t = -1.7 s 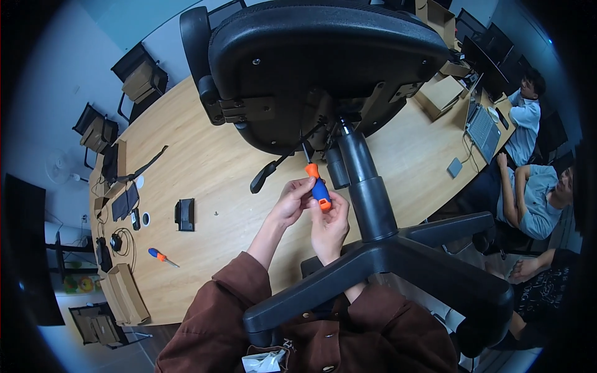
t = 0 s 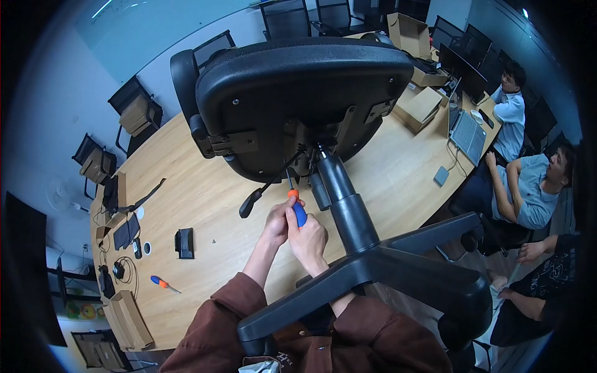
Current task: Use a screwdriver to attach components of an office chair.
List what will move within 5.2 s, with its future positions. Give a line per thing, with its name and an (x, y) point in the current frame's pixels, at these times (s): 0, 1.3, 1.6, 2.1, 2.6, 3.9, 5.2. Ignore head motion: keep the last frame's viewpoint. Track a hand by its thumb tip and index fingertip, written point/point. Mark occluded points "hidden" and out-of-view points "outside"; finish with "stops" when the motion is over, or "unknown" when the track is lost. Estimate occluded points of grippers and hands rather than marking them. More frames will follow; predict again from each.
orange and blue screwdriver: (294, 198) (298, 200) (297, 199) (293, 195) (294, 196) (371, 319) (387, 237)
left hand: (291, 196)/(301, 203) (298, 194)/(302, 206) (299, 195)/(305, 208) (299, 194)/(303, 207) (299, 193)/(301, 209) (180, 240)/(195, 252) (354, 181)/(351, 187)
right hand: (293, 211)/(301, 224) (295, 212)/(304, 213) (296, 209)/(297, 216) (301, 204)/(293, 220) (301, 202)/(298, 219) (383, 319)/(384, 319) (397, 250)/(395, 247)

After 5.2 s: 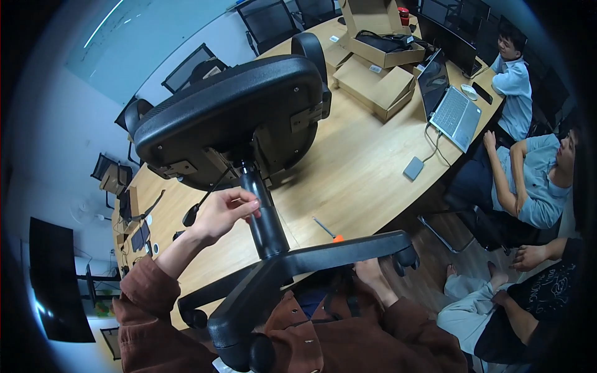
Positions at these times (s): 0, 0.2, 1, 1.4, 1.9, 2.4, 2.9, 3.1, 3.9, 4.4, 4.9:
orange and blue screwdriver: (337, 239) (326, 227) (323, 191) (304, 193) (296, 191) (294, 188) (292, 189) (290, 190) (327, 192) (314, 188) (311, 192)
small dark screw: hidden hidden (298, 165) hidden hidden hidden hidden hidden (305, 192) hidden hidden
left hand: (254, 199)/(256, 203) (279, 169)/(281, 172) (298, 158)/(303, 162) (286, 163)/(290, 165) (276, 166)/(277, 163) (272, 166)/(274, 164) (262, 166)/(270, 164) (262, 163)/(268, 163) (195, 193)/(201, 202) (269, 230)/(267, 226) (303, 213)/(303, 215)
right hand: (347, 253)/(347, 249) (327, 238)/(330, 229) (321, 195)/(326, 189) (302, 195)/(308, 191) (292, 193)/(299, 190) (290, 188)/(296, 192) (288, 191)/(293, 192) (287, 193)/(291, 192) (316, 198)/(324, 196) (303, 197)/(311, 193) (295, 205)/(309, 200)

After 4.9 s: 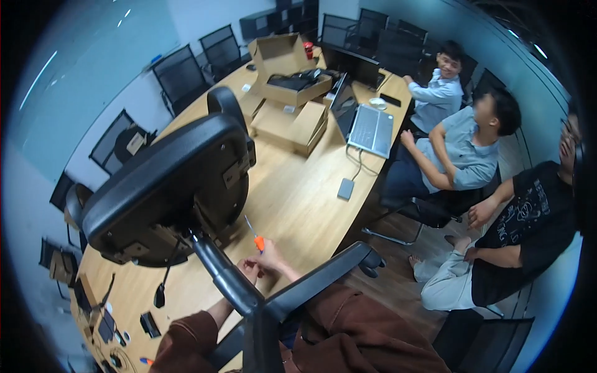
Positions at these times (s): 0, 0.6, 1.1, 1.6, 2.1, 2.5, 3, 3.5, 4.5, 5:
orange and blue screwdriver: (258, 241) (282, 239) (271, 240) (262, 236) (251, 236) stops
small dark screw: hidden hidden (250, 231) (241, 224) (234, 227) stops
left hand: (258, 262)/(258, 263) (257, 240)/(263, 243) (247, 229)/(250, 228) (231, 223)/(233, 220) (230, 227)/(228, 219) (224, 226)/(221, 220) stops
right hand: (248, 257)/(259, 249) (277, 242)/(282, 242) (273, 245)/(275, 236) (266, 242)/(266, 231) (254, 241)/(255, 229) unknown

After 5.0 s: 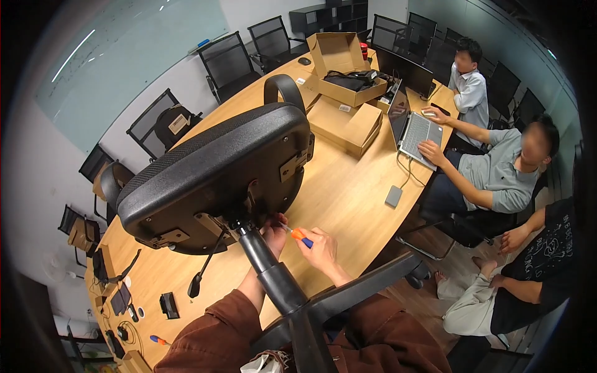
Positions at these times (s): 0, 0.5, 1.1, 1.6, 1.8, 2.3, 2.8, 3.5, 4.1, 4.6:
orange and blue screwdriver: (297, 234) (296, 234) (294, 234) (292, 236) (291, 237) (289, 235) (289, 236) (284, 235) (286, 238) (289, 240)
left hand: (267, 217)/(268, 213) (267, 216)/(270, 215) (267, 214)/(270, 212) (269, 213)/(272, 213) (269, 213)/(273, 213) (266, 213)/(272, 212) (266, 214)/(271, 213) (262, 212)/(265, 211) (280, 230)/(289, 232) (282, 226)/(291, 232)
right hand: (298, 240)/(302, 229) (296, 239)/(300, 229) (294, 239)/(298, 229) (290, 241)/(296, 231) (289, 242)/(296, 233) (288, 240)/(294, 233) (288, 240)/(295, 235) (288, 237)/(289, 245) (291, 234)/(284, 241) (292, 250)/(296, 252)

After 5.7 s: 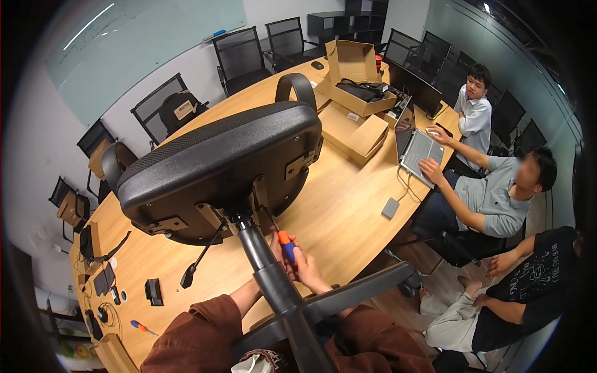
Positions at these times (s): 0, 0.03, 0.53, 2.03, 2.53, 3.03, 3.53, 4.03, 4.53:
left hand: (274, 231)/(292, 238) (275, 233)/(293, 239) (289, 238)/(296, 237) (289, 239)/(300, 238) (290, 239)/(300, 238) (290, 238)/(300, 239) (290, 234)/(300, 236) (288, 240)/(298, 240) (286, 239)/(297, 241)
right hand: (295, 249)/(291, 263) (299, 247)/(291, 261) (299, 250)/(305, 246) (308, 247)/(303, 256) (303, 252)/(308, 246) (309, 246)/(308, 251) (305, 247)/(307, 248) (309, 243)/(298, 258) (308, 241)/(295, 256)

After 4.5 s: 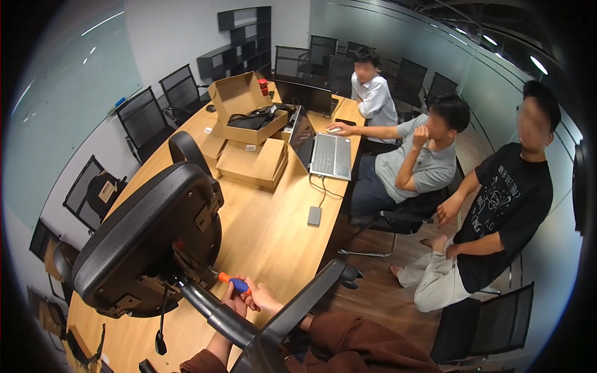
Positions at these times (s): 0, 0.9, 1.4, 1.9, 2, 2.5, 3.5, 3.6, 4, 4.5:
right hand: (248, 277)/(244, 294) (243, 285)/(252, 287) (243, 282)/(246, 297) (235, 285)/(242, 283) (233, 285)/(243, 286) (240, 276)/(244, 294) (229, 281)/(235, 289) (230, 277)/(237, 290) (233, 283)/(239, 280) (232, 281)/(243, 287)

